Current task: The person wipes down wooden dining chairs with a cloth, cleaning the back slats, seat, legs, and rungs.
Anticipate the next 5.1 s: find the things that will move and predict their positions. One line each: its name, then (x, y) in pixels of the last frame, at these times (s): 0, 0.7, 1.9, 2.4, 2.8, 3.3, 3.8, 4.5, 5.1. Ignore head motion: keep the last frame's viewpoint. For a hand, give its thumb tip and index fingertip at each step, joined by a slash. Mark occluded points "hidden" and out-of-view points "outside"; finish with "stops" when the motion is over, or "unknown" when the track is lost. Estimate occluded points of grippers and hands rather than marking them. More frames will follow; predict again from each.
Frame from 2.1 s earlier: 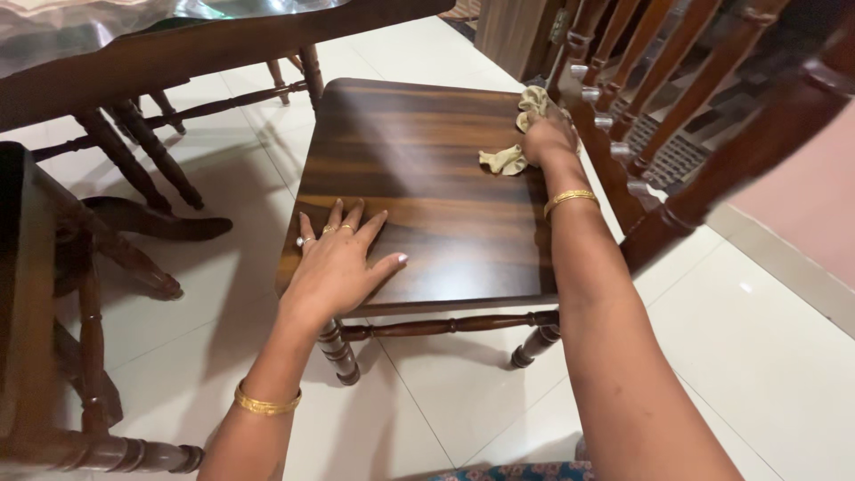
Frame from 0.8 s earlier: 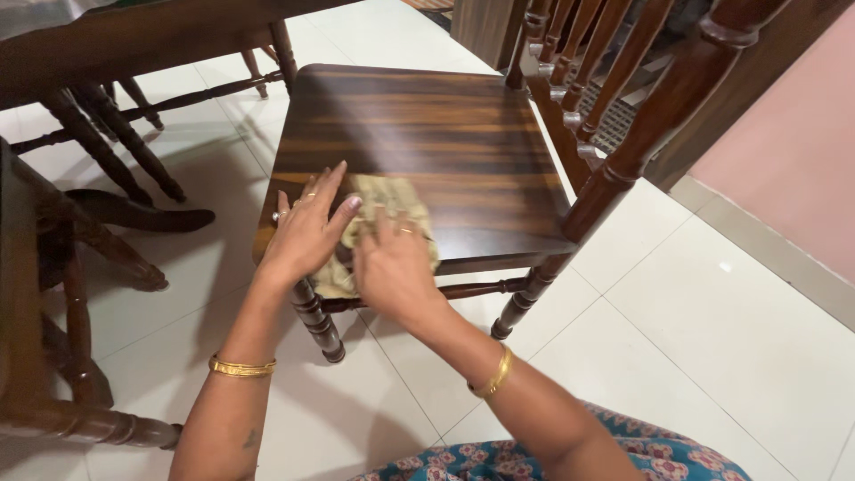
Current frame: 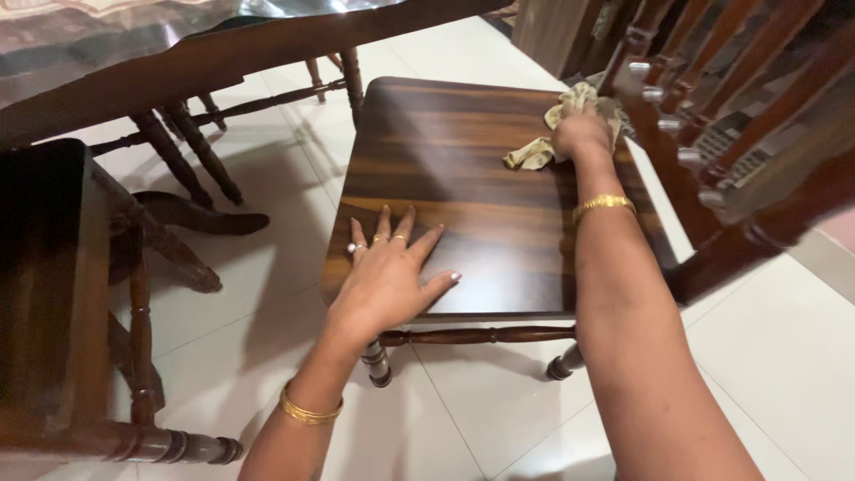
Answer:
beige cleaning cloth: (569, 120) (418, 125) (441, 290) (551, 292) (521, 256) (495, 281) (495, 281) (495, 281) (521, 321)
left hand: (455, 279)/(436, 227) (459, 277)/(435, 215) (424, 228)/(384, 173) (419, 259)/(382, 212) (375, 216)/(347, 172) (381, 201)/(365, 160) (355, 187)/(337, 146) (386, 237)/(356, 183) (358, 236)/(329, 195)
right hand: (559, 131)/(561, 103) (405, 141)/(395, 124) (451, 334)/(422, 314) (575, 323)/(556, 310) (543, 257)/(524, 242) outside outside (449, 207)/(441, 177) (548, 322)/(517, 302)

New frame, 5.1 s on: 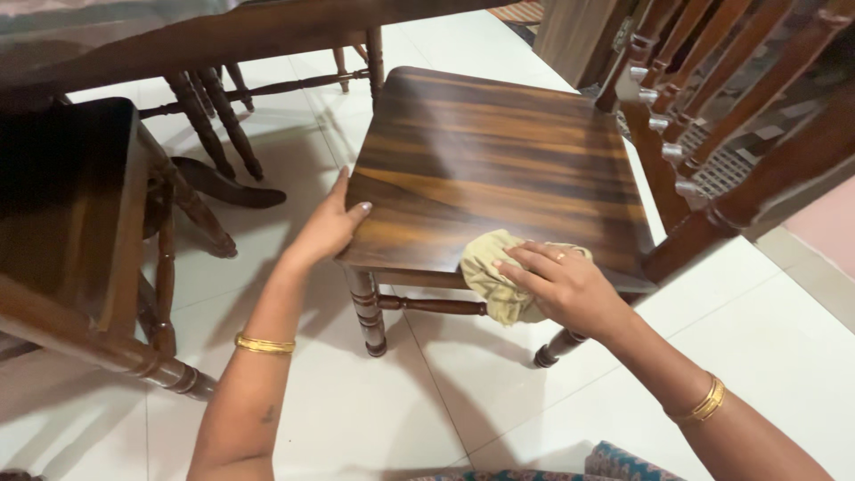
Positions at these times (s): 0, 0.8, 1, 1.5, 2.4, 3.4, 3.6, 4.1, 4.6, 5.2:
beige cleaning cloth: (502, 274) (559, 272) (579, 267) (638, 253) (686, 120) (711, 149) (709, 154) (666, 176) (723, 62) (668, 114)
wooden dining chair: (514, 171) (509, 176) (519, 181) (538, 180) stops
left hand: (368, 203)/(345, 167) (358, 207)/(368, 187) (377, 216)/(383, 191) (435, 248)/(422, 215) (502, 261)/(497, 219) (508, 260)/(500, 219) (509, 261)/(503, 221) (509, 263)/(503, 224) stops
right hand: (530, 285)/(502, 262) (579, 278)/(555, 260) (600, 276)/(581, 256) (657, 257)/(643, 244) (680, 116)/(693, 117) (720, 135)/(738, 137) (710, 146)/(719, 151) (674, 134)/(662, 136) (743, 31)/(751, 8) (650, 117)/(655, 109)

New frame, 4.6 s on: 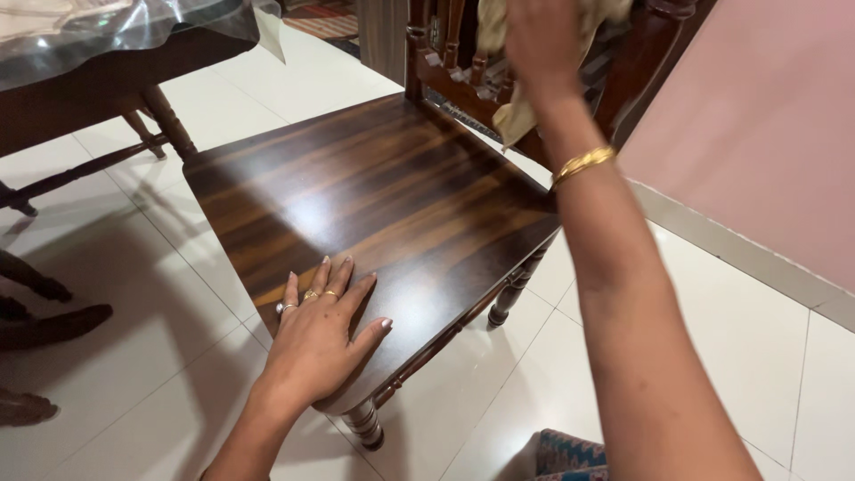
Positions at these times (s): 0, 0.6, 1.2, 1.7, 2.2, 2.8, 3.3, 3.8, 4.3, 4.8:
beige cleaning cloth: (518, 53) (493, 107) (428, 59) (456, 60) (383, 132) (438, 61) (443, 78) (334, 166) (245, 200) (405, 109)
left hand: (386, 324)/(371, 273) (388, 330)/(372, 279) (385, 336)/(369, 283) (393, 334)/(378, 282) (396, 338)/(375, 288) (396, 336)/(380, 285) stops
right hand: (524, 21)/outside (478, 112)/(480, 104) (459, 34)/(447, 1) (446, 81)/(445, 62) (416, 129)/(391, 90) (439, 63)/(448, 54) (434, 81)/(435, 72) (319, 206)/(301, 160) (247, 228)/(225, 220) (388, 111)/(389, 104)

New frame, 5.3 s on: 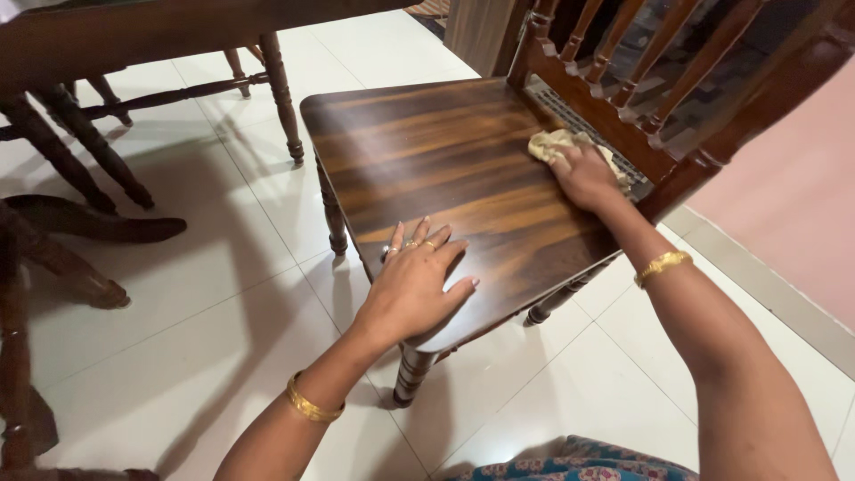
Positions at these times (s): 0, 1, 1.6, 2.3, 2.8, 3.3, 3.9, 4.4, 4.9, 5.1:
beige cleaning cloth: (566, 150) (398, 348) (388, 253) (389, 210) (321, 109) (339, 173) (309, 287) (372, 250) (344, 205) (345, 214)
left hand: (473, 283)/(461, 242) (297, 190)/(313, 167) (388, 248)/(359, 209) (402, 234)/(414, 216) (318, 115)/(312, 96) (344, 186)/(328, 160) (298, 287)/(267, 264) (385, 263)/(386, 250) (357, 200)/(352, 193) (355, 227)/(358, 212)
right hand: (553, 160)/(558, 144) (428, 365)/(400, 343) (453, 259)/(391, 237) (436, 247)/(431, 205) (428, 253)/(428, 211) (432, 250)/(429, 209) (436, 250)/(433, 210) (435, 253)/(430, 213) (430, 251)/(426, 212) (427, 254)/(425, 213)

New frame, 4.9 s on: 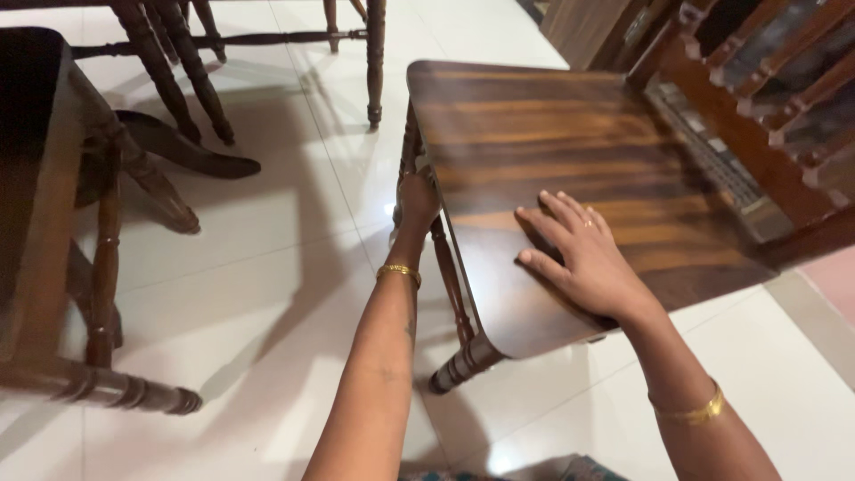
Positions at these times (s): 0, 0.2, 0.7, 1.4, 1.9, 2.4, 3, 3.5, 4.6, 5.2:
beige cleaning cloth: (422, 182) (423, 192) (446, 275) (428, 207) (432, 280) (438, 379) (450, 349) (385, 252) (629, 169) (521, 257)
left hand: (437, 179)/(432, 171) (430, 208)/(435, 192) (464, 303)/(465, 268) (438, 224)/(441, 203) (453, 313)/(468, 297) (426, 366)/(420, 335) (484, 369)/(447, 326) (370, 278)/(361, 236) (523, 311)/(509, 249) (442, 265)/(417, 193)
right hand: (520, 257)/(523, 211) (517, 260)/(521, 213) (521, 257)/(524, 212) (517, 252)/(520, 210) (509, 251)/(515, 207) (509, 254)/(514, 210) (514, 251)/(518, 207) (515, 255)/(519, 211) (608, 207)/(615, 173) (510, 314)/(511, 273)

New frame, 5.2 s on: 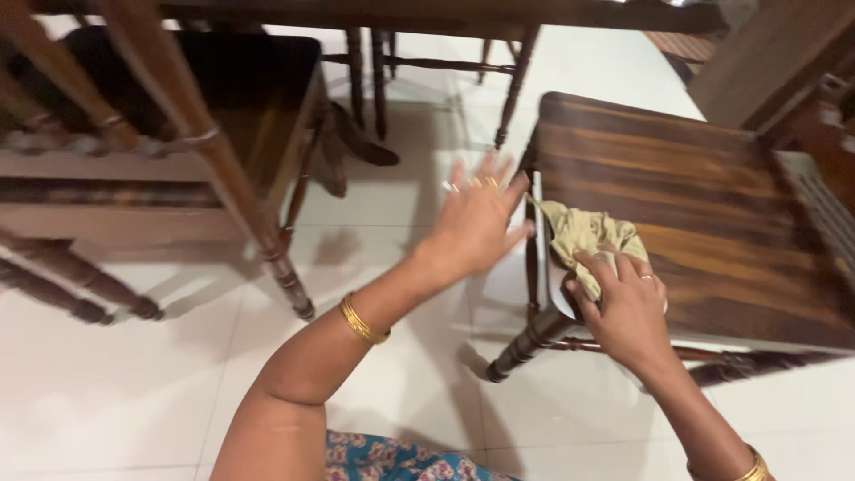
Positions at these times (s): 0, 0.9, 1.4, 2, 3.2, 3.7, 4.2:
beige cleaning cloth: (590, 243) (390, 240) (407, 256) (396, 282) (235, 232) (230, 190) (239, 169)
wooden dining chair: (180, 128) (99, 156) (147, 154) (164, 203) (124, 217) stops
left hand: (527, 231)/(520, 178) (200, 90)/(151, 91) (155, 114)/(99, 112) (72, 207)/outside (255, 305)/(230, 278) (251, 321)/(192, 267) (244, 322)/(193, 268)
right hand: (572, 286)/(580, 255) (404, 250)/(400, 222) (422, 264)/(419, 239) (411, 292)/(405, 267) (232, 284)/(213, 249) (235, 227)/(215, 200) (242, 196)/(226, 168)

